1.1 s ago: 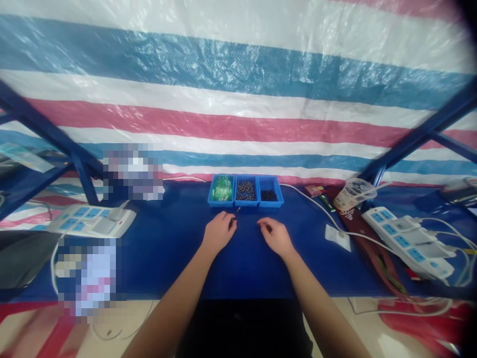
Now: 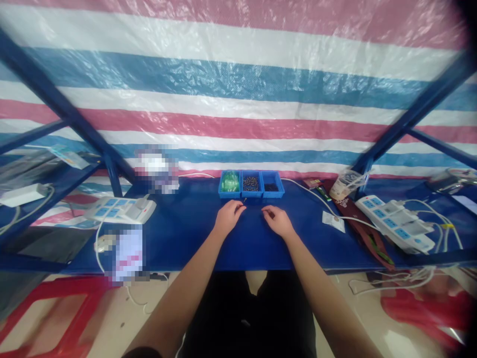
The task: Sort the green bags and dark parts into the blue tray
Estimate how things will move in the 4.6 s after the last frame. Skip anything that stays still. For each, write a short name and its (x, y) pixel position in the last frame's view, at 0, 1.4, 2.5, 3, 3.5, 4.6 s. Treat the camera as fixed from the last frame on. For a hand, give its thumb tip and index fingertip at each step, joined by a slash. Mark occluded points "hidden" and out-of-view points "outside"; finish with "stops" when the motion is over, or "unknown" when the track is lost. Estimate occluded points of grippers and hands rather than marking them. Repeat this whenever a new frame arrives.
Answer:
left hand: (244, 208)/(243, 207) (250, 205)/(250, 201) stops
right hand: (266, 213)/(262, 212) (254, 203)/(252, 201) stops

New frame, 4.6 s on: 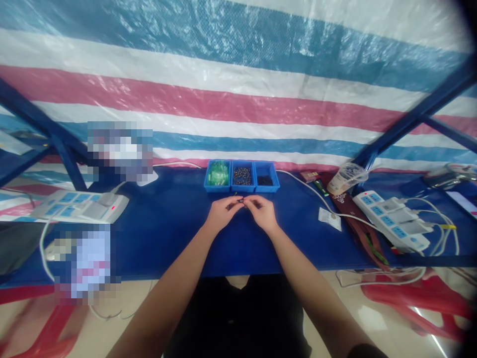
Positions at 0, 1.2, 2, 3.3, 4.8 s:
small dark bolt: (242, 200) (241, 200) (216, 198) (220, 200) (239, 201)
left hand: (242, 205)/(242, 198) (240, 205)/(241, 198) (220, 193)/(222, 195) (225, 196)/(226, 200) (238, 204)/(238, 201)
right hand: (246, 202)/(245, 201) (247, 202)/(245, 200) (239, 199)/(236, 195) (260, 199)/(262, 196) (243, 199)/(240, 201)

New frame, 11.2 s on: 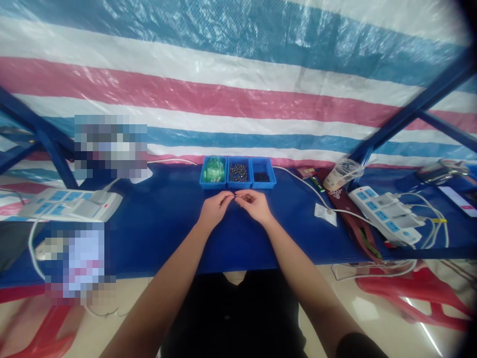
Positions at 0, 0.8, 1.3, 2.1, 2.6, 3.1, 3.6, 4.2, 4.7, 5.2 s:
small dark bolt: (235, 195) (235, 195) (222, 199) (213, 194) (234, 197) stops
left hand: (231, 198)/(233, 197) (231, 199)/(233, 196) (227, 196)/(229, 196) (218, 189)/(220, 193) (233, 198)/(233, 196) stops
right hand: (236, 200)/(236, 194) (237, 198)/(236, 194) (240, 188)/(240, 184) (230, 203)/(226, 201) (238, 199)/(235, 195) stops

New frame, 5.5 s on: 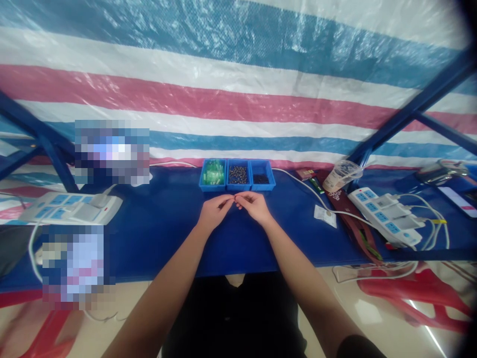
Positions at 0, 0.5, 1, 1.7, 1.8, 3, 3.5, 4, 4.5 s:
small dark bolt: (234, 199) (233, 198) (234, 198) (233, 198) (234, 197) (224, 201) (214, 196) (233, 198) (232, 200)
left hand: (232, 202)/(234, 199) (231, 202)/(231, 200) (231, 201)/(233, 199) (231, 201)/(233, 198) (231, 201)/(233, 198) (228, 200)/(231, 198) (216, 195)/(220, 193) (230, 201)/(234, 198) (233, 203)/(236, 196)
right hand: (237, 200)/(235, 197) (235, 203)/(234, 196) (236, 202)/(235, 196) (236, 201)/(235, 196) (236, 201)/(235, 196) (240, 193)/(238, 184) (222, 214)/(222, 211) (238, 195)/(239, 196) (236, 200)/(233, 194)

